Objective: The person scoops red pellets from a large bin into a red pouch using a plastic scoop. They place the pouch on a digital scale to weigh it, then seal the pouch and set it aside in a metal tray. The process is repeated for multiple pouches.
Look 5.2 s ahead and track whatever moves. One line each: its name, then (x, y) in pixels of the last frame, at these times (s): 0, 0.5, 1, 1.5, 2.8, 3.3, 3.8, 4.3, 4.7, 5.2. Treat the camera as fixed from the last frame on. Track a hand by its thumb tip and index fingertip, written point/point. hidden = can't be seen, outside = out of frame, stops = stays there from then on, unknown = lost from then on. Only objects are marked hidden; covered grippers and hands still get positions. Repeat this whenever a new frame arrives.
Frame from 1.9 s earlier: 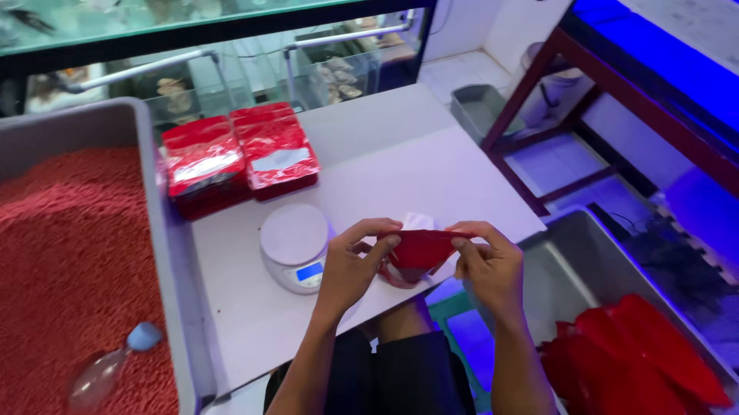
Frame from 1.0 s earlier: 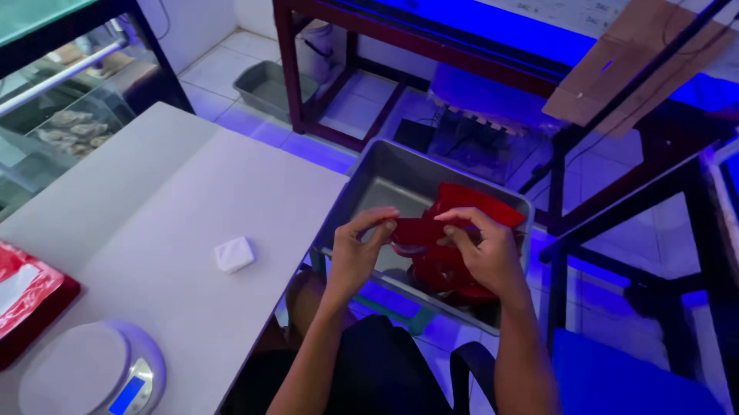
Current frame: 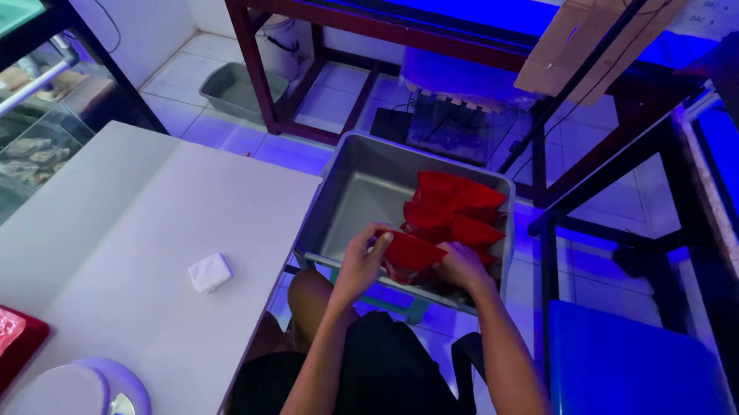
red pouch with clear window: (9, 331) (9, 331) (9, 331) (9, 331) (9, 331) (9, 331) outside (116, 339) (88, 389) (96, 402)
left hand: (388, 233)/(395, 230) (405, 240)/(411, 235) (399, 250)/(408, 248) (399, 268)/(401, 260) (109, 393)/(91, 358) outside outside outside outside outside
right hand: (432, 269)/(431, 263) (430, 228)/(424, 228) (424, 249)/(418, 248) (416, 258)/(412, 244) (170, 366)/(138, 302) (31, 385)/outside outside (114, 314)/(110, 307) outside/(100, 394) outside

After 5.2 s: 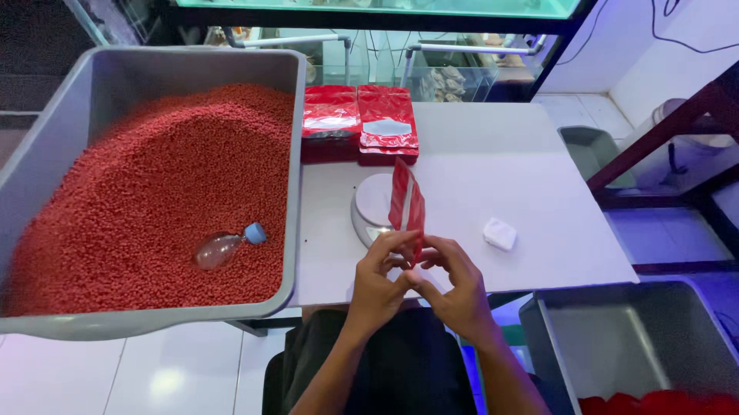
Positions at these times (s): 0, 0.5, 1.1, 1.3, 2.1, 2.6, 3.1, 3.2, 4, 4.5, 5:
red pouch with clear window: (406, 211) (388, 210) (397, 222) (398, 227) (420, 194) (431, 201) (434, 201) (442, 203) (449, 218) (440, 225) (444, 200)
left hand: (415, 274)/(419, 234) (420, 259)/(414, 232) (417, 260)/(409, 225) (418, 262)/(406, 216) (449, 258)/(454, 214) (380, 188)/(355, 157) (376, 191)/(372, 190) (371, 197)/(372, 199) (365, 215)/(374, 225) (373, 209)/(377, 212) (407, 237)/(363, 188)
right hand: (408, 276)/(422, 239) (413, 275)/(419, 237) (450, 256)/(451, 259) (458, 246)/(463, 250) (452, 284)/(447, 217) (484, 283)/(477, 210) (472, 233)/(464, 217) (495, 221)/(478, 213) (491, 237)/(485, 226) (471, 266)/(472, 250) (483, 239)/(486, 231)

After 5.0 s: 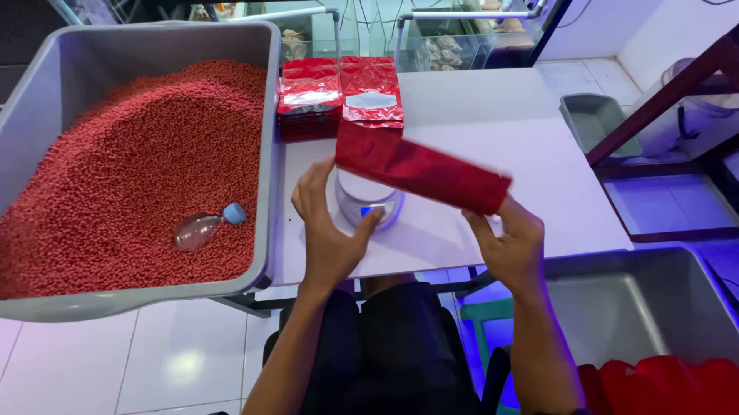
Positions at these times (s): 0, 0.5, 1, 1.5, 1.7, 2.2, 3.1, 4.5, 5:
red pouch with clear window: (420, 169) (405, 206) (408, 203) (415, 221) (411, 202) (340, 150) (27, 149) (80, 164) (113, 171)
clear plastic bottle scoop with blue cap: (206, 228) (206, 228) (206, 228) (206, 228) (206, 228) (206, 228) (201, 224) (207, 180) (151, 91)
left hand: (381, 209)/(332, 160) (327, 186)/(329, 176) (354, 197)/(318, 161) (434, 266)/(437, 191) (439, 249)/(388, 156) (380, 185)/(320, 117) (73, 153)/outside (147, 185)/(17, 139) (167, 190)/(60, 145)
right hand: (463, 209)/(465, 200) (439, 240)/(440, 246) (431, 259)/(441, 241) (438, 265)/(446, 262) (433, 253)/(473, 213) (368, 235)/(388, 153) (233, 219)/(245, 203) (176, 149)/(225, 162) (152, 45)/(173, 62)

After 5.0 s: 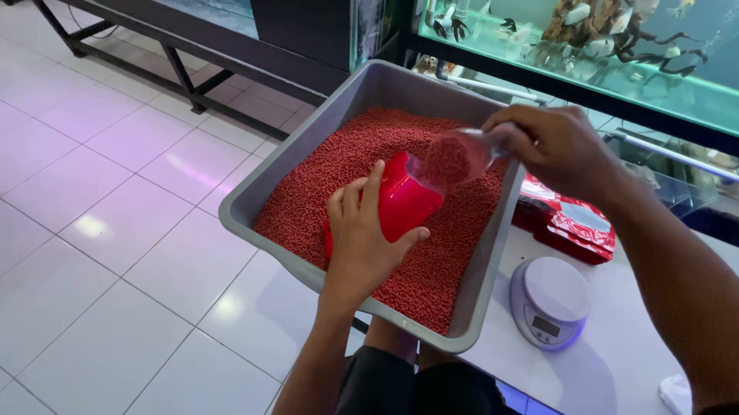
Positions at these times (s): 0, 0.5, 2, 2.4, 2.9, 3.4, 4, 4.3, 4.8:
red pouch with clear window: (400, 199) (397, 195) (398, 195) (397, 192) (397, 194) (399, 198) (387, 187) (391, 189) (398, 194)
clear plastic bottle scoop with blue cap: (462, 156) (452, 162) (449, 134) (414, 260) (461, 176) (437, 157) (405, 268) (428, 255) (486, 134)
left hand: (426, 232)/(380, 165) (420, 223)/(370, 163) (422, 225)/(369, 163) (424, 229)/(368, 161) (425, 230)/(369, 163) (425, 227)/(372, 164) (413, 214)/(356, 155) (423, 222)/(362, 160) (423, 227)/(373, 165)
right hand: (495, 131)/(488, 141) (468, 176)/(464, 148) (469, 141)/(475, 122) (411, 275)/(434, 266) (475, 145)/(474, 172) (461, 163)/(461, 137) (406, 275)/(403, 267) (433, 234)/(458, 243) (531, 103)/(509, 126)

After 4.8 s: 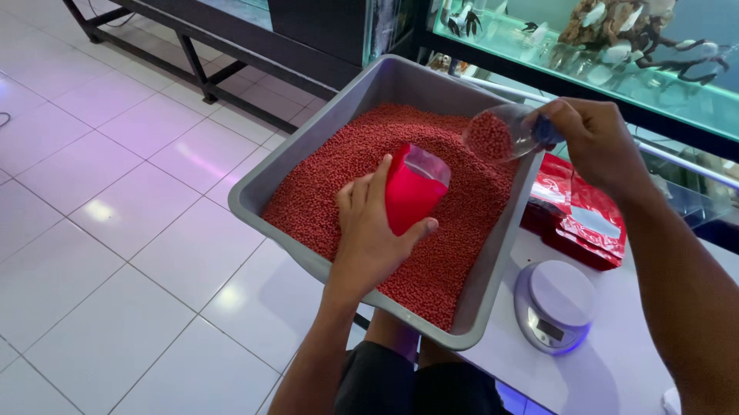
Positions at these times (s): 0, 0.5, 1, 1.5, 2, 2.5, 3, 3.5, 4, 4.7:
clear plastic bottle scoop with blue cap: (505, 133) (465, 135) (468, 165) (471, 187) (453, 158) (441, 236) (450, 253) (484, 135) (462, 136) (443, 274)
right hand: (553, 102)/(527, 126) (487, 143)/(496, 128) (419, 253)/(432, 251) (485, 152)/(481, 185) (483, 151)/(479, 142) (440, 230)/(440, 219) (457, 225)/(479, 240) (527, 109)/(505, 130) (485, 134)/(487, 126) (449, 242)/(470, 253)

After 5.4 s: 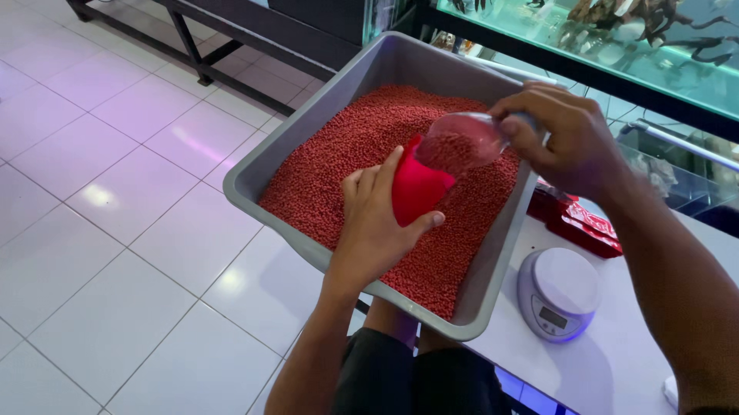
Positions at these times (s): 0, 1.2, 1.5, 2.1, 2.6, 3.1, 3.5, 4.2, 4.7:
clear plastic bottle scoop with blue cap: (468, 141) (482, 180) (497, 120) (474, 163) (435, 270) (488, 131) (458, 136) (476, 148) (486, 154)
right hand: (508, 119)/(498, 117) (501, 146)/(501, 176) (543, 83)/(520, 111) (474, 157)/(485, 146) (433, 244)/(464, 245) (527, 94)/(509, 121) (484, 134)/(482, 120) (424, 261)/(451, 261) (516, 115)/(501, 148)

